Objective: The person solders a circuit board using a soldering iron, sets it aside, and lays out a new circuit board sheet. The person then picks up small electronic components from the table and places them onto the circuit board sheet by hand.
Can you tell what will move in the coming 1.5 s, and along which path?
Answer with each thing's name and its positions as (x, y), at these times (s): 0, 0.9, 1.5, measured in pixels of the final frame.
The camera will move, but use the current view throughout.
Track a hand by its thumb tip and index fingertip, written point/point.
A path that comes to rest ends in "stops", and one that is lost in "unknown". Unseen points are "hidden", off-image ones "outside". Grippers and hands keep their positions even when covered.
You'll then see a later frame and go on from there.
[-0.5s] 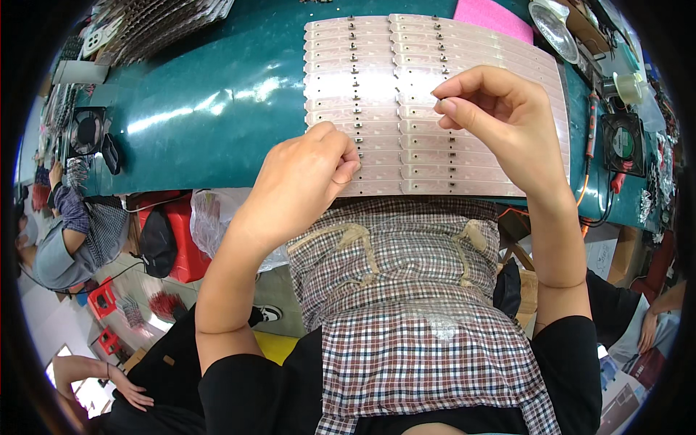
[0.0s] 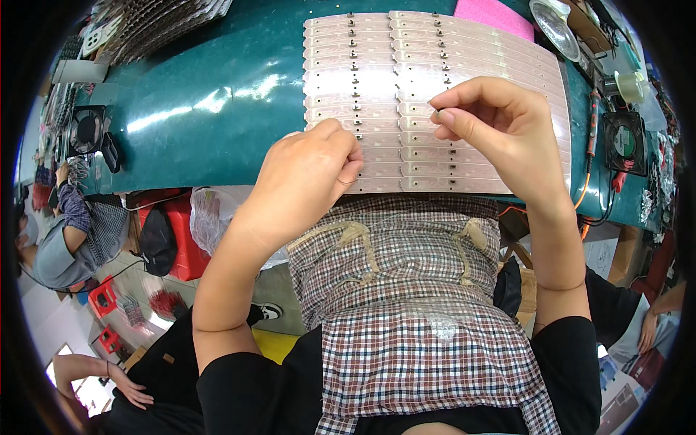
small black electronic component: (436, 110) (365, 173) (365, 190)
left hand: (356, 163)/(347, 157) (326, 168)/(326, 159) (336, 204)/(329, 172)
right hand: (444, 114)/(436, 104) (374, 173)/(379, 171) (384, 207)/(386, 201)

